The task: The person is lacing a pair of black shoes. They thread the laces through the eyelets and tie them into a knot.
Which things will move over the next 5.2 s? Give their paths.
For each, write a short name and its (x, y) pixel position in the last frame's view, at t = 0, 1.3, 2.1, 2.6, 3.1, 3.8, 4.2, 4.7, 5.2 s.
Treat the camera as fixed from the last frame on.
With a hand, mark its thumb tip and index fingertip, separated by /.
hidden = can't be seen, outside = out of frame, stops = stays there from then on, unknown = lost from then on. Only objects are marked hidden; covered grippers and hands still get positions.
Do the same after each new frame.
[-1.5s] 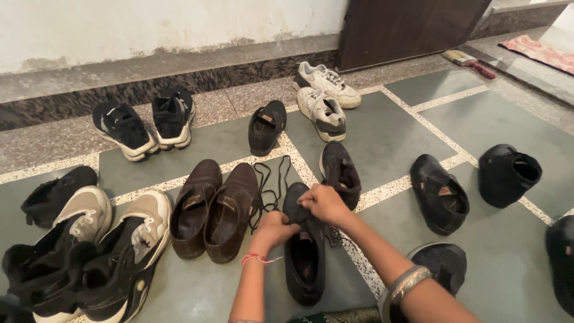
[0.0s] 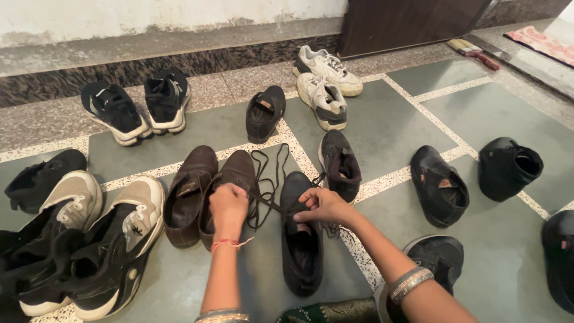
black shoelace: (265, 203) (274, 215) (274, 210) (278, 211) (282, 182) (291, 160) (303, 168) (296, 178) (314, 208)
left hand: (239, 194)/(242, 195) (277, 213)/(277, 202) (265, 212)/(268, 205) (281, 214)/(279, 220) (267, 196)/(265, 201) (285, 128)/(291, 155) (292, 186)/(286, 209) (296, 167)/(293, 167) (307, 203)/(307, 207)
right hand: (301, 219)/(305, 203) (307, 217)/(299, 200) (297, 207)/(298, 203) (281, 209)/(284, 207) (293, 159)/(292, 170) (308, 142)/(295, 160) (318, 142)/(310, 144) (294, 188)/(296, 184) (319, 217)/(315, 215)

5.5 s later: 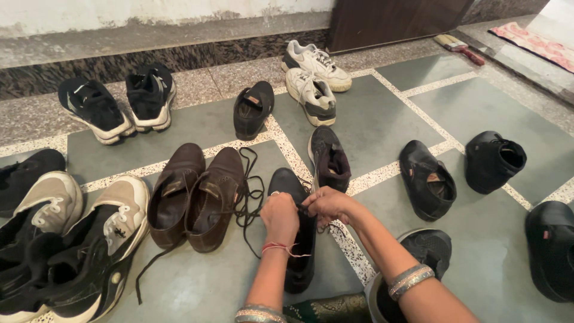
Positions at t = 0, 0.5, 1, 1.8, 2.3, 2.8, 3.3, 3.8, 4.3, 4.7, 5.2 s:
black shoelace: (300, 206) (299, 205) (307, 202) (400, 146) (327, 207) (278, 208) (277, 209) (258, 197) (177, 192) (222, 230) (243, 252)
left hand: (292, 205)/(290, 207) (294, 205)/(294, 207) (289, 199)/(289, 199) (285, 174)/(282, 175) (292, 213)/(275, 204) (270, 213)/(275, 208) (272, 210)/(275, 210) (231, 179)/(234, 183) (46, 180)/(54, 171) (127, 224)/(126, 225) (213, 212)/(213, 228)
right hand: (308, 213)/(302, 209) (303, 207)/(303, 209) (315, 201)/(313, 205) (550, 69)/(537, 70) (330, 157)/(327, 154) (288, 208)/(286, 209) (284, 207)/(286, 202) (293, 217)/(276, 202) (292, 218)/(283, 196) (282, 207)/(281, 195) (233, 231)/(239, 223)

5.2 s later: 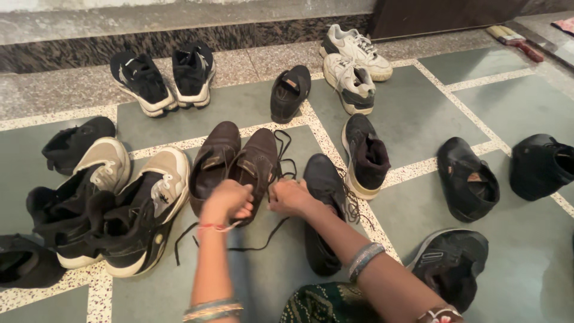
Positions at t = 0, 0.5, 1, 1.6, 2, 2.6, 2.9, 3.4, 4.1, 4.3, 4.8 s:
black shoelace: (276, 226) (269, 166) (307, 190) (338, 148) (337, 151) (337, 193) (338, 194) (340, 194) (362, 179) (378, 169) (434, 161)
left hand: (251, 185)/(250, 201) (237, 133)/(252, 138) (328, 166)/(323, 182) (336, 154)/(332, 147) (344, 151)/(345, 149) (331, 188)/(332, 189) (328, 193)/(325, 187) (334, 196)/(330, 192) (319, 182)/(314, 180) (335, 195)/(316, 179) (322, 209)/(308, 183)
right hand: (268, 205)/(274, 199) (295, 186)/(306, 186) (329, 139)/(324, 154) (323, 166)/(319, 162) (319, 169)/(318, 160) (340, 198)/(337, 196) (343, 201)/(339, 196) (344, 200)/(340, 196) (396, 156)/(388, 162) (434, 141)/(425, 143) outside/(573, 119)

